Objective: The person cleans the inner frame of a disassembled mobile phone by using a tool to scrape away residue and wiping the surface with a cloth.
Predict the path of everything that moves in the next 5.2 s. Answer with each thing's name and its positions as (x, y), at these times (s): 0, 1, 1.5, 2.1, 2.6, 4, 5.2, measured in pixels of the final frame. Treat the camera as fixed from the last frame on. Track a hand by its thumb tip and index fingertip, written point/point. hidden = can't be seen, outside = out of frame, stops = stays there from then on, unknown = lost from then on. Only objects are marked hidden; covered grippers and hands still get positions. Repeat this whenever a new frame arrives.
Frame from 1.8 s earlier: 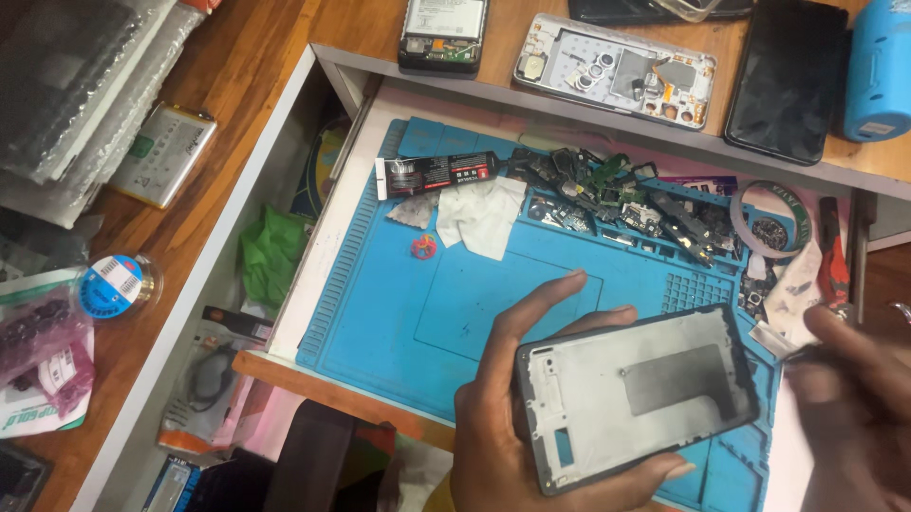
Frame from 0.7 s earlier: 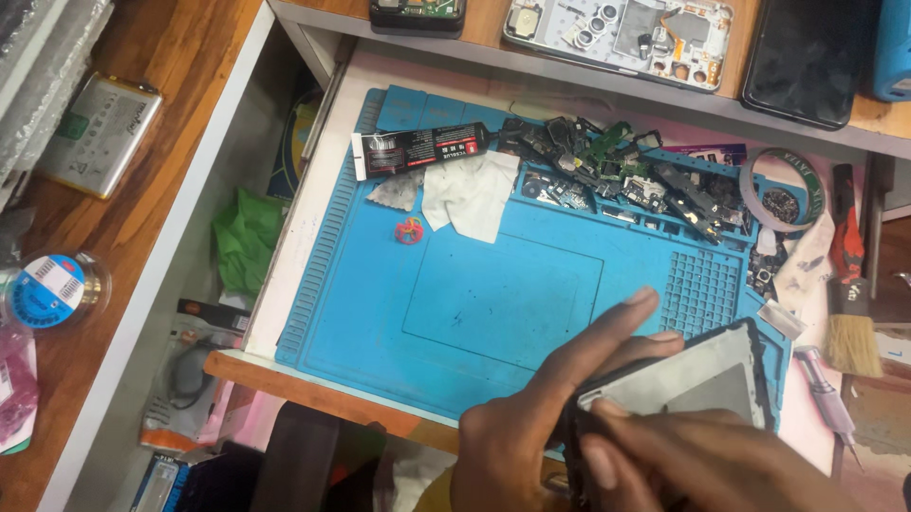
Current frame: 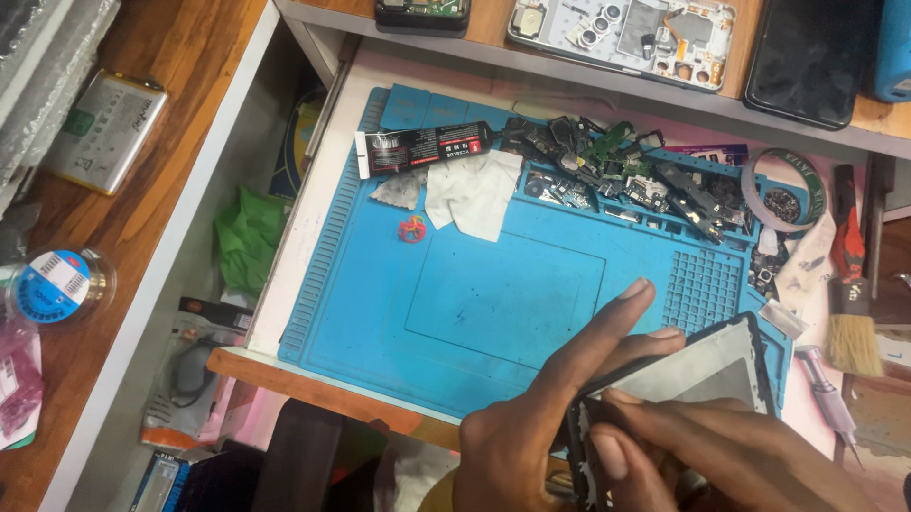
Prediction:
black-edged grey phone frame: (672, 424) (669, 425) (661, 431) (664, 428) (672, 432) (677, 454) (679, 464)
small black scraping pick: (602, 411) (585, 401) (595, 396) (574, 402) (583, 385) (578, 422) (598, 362)
left hand: (634, 387)/(629, 288) (612, 381)/(622, 288) (625, 389)/(611, 282) (627, 390)/(598, 278) (622, 384)/(582, 267) (677, 501)/(643, 352) (662, 476)/(642, 296)
right hand: (624, 432)/(637, 395) (619, 436)/(628, 407) (622, 419)/(626, 388) (608, 428)/(603, 388) (599, 429)/(581, 385) (609, 461)/(599, 419) (630, 391)/(639, 355)

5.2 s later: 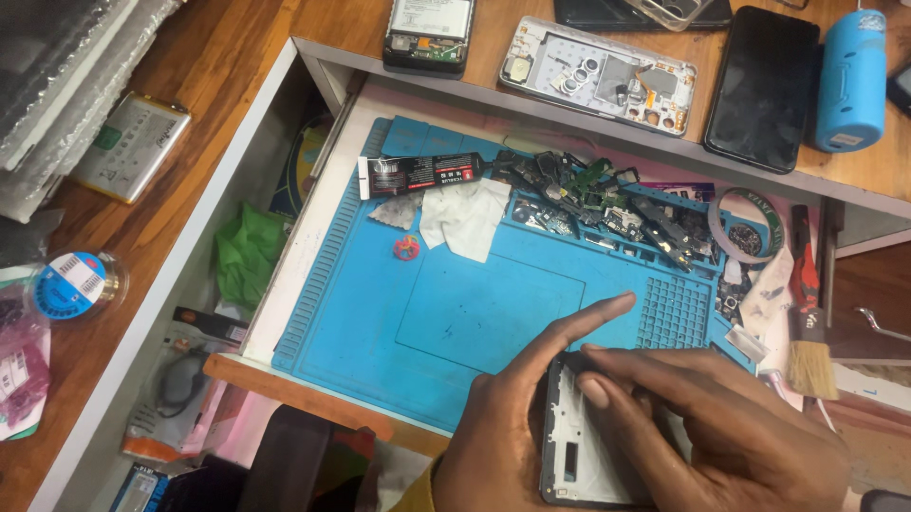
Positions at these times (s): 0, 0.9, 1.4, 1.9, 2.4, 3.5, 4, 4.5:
black-edged grey phone frame: (638, 438) (645, 447) (629, 462) (641, 462) (650, 476) (655, 445) (689, 454) (676, 450)
small black scraping pick: (576, 364) hidden hidden hidden (646, 449) hidden hidden hidden
left hand: (623, 443)/(611, 302) (623, 475)/(616, 315) (592, 473)/(535, 282) (626, 476)/(571, 296) (627, 505)/(609, 316) (630, 453)/(584, 283) (620, 464)/(607, 272) (654, 471)/(603, 262)
right hand: (603, 389)/(612, 359) (593, 478)/(588, 439) (657, 468)/(644, 430) (751, 402)/(739, 389) (655, 459)/(654, 416) (725, 361)/(743, 354) (732, 354)/(750, 337) (779, 354)/(800, 332)

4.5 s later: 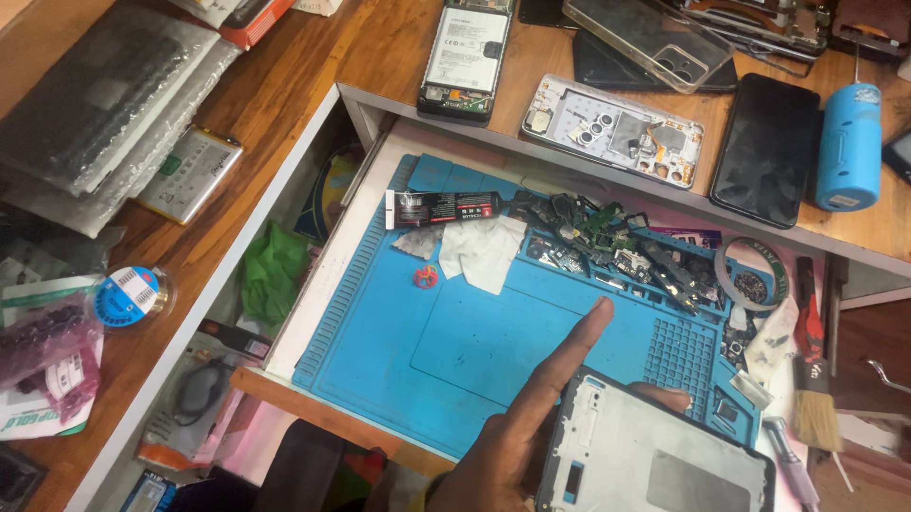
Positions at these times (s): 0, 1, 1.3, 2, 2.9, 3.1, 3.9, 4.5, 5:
black-edged grey phone frame: (658, 464) (626, 466) (625, 467) (622, 461) (636, 444) (635, 452) (626, 485) (612, 486) (613, 480)
small black scraping pick: hidden (622, 394) (608, 386) hidden (588, 407) (589, 410) (581, 417) (566, 430) (602, 385)
left hand: (636, 477)/(599, 296) (617, 466)/(590, 322) (618, 461)/(587, 320) (614, 468)/(572, 314) (602, 456)/(584, 351) (573, 438)/(600, 360) (560, 448)/(626, 361) (543, 420)/(627, 358) (543, 411)/(625, 366)
right hand: (767, 394)/(788, 374) (637, 423)/(631, 383) (628, 437)/(626, 404) (581, 467)/(581, 436) (610, 444)/(616, 408) (613, 448)/(619, 411) (606, 458)/(610, 424) (597, 460)/(599, 429) (611, 409)/(629, 375)

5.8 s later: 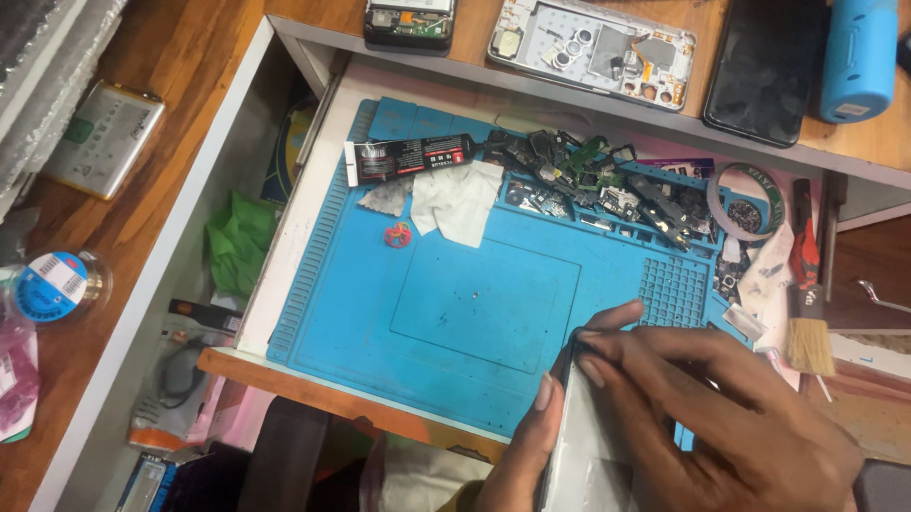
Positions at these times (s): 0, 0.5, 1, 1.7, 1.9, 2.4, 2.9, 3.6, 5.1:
small black scraping pick: (582, 347) (598, 348) (594, 358) (592, 364) (598, 355) (592, 347) (589, 357) (585, 381) (605, 378)
left hand: (527, 372)/(626, 315) (535, 387)/(637, 333) (546, 379)/(648, 313) (545, 392)/(630, 330) (545, 390)/(630, 338) (539, 385)/(626, 332) (545, 385)/(630, 331) (539, 376)/(624, 323) (540, 373)/(639, 341)
right hand: (599, 369)/(610, 340) (616, 368)/(634, 334) (615, 370)/(629, 342) (609, 379)/(621, 354) (612, 368)/(621, 345) (609, 362)/(622, 345) (605, 370)/(616, 348) (609, 395)/(616, 363) (621, 398)/(624, 374)

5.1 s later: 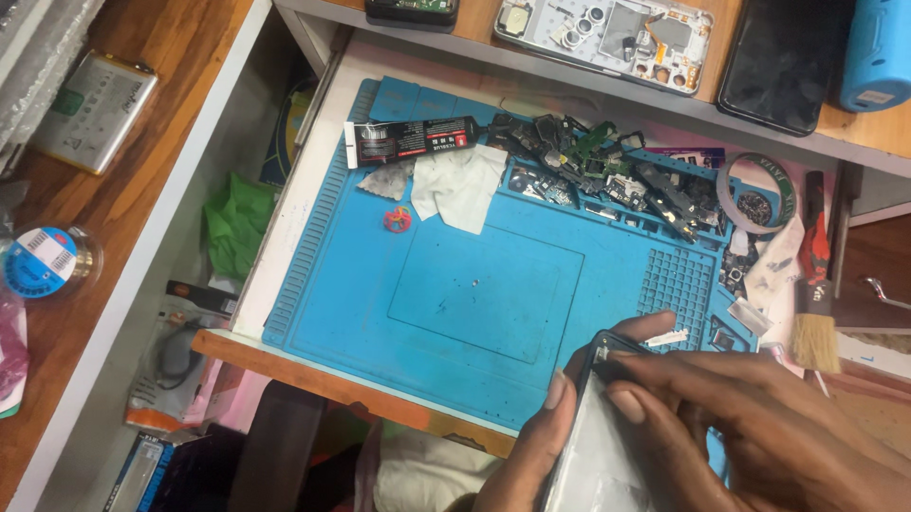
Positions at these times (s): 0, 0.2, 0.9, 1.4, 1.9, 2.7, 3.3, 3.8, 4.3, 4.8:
small black scraping pick: (611, 370) (611, 372) (600, 384) (591, 397) (595, 384) (595, 378) (592, 392) (601, 385) (590, 388) (579, 408)
left hand: (544, 363)/(648, 332) (545, 359)/(654, 332) (546, 360)/(653, 326) (551, 367)/(647, 331) (546, 362)/(636, 331) (548, 356)/(632, 320) (540, 345)/(636, 311) (549, 350)/(641, 315) (541, 349)/(635, 314) (539, 343)/(621, 302)
right hand: (627, 391)/(631, 366) (649, 412)/(656, 389) (637, 433)/(640, 398) (623, 420)/(626, 392) (615, 402)/(625, 374) (613, 397)/(624, 370) (614, 411)/(618, 389) (617, 402)/(628, 378) (615, 410)/(621, 377) (607, 415)/(607, 388)

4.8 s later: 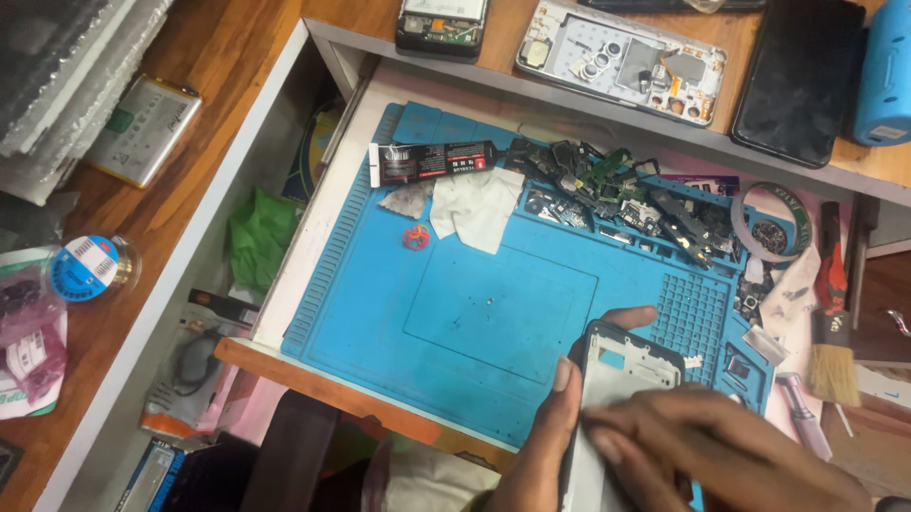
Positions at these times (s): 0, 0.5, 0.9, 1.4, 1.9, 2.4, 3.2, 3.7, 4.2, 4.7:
black-edged grey phone frame: (623, 447) (618, 439) (617, 442) (614, 425) (655, 424) (664, 423) (657, 426) (649, 426) stops
small black scraping pick: (589, 422) (580, 415) (579, 429) (627, 402) (664, 381) (651, 378) (644, 368) (636, 359) (630, 350) (630, 353)
left hand: (553, 355)/(631, 320) (550, 341)/(620, 315) (549, 336)/(619, 315) (549, 316)/(651, 302) (578, 317)/(695, 308) (579, 319)/(697, 310) (589, 325)/(685, 315) (580, 319)/(678, 311) (571, 320)/(673, 310) (572, 321)/(675, 311)
right hand: (617, 430)/(617, 404) (619, 448)/(622, 420) (587, 445)/(591, 405) (722, 415)/(723, 389) (690, 414)/(696, 381) (655, 401)/(666, 362) (661, 384)/(682, 354) (653, 379)/(676, 346) stops

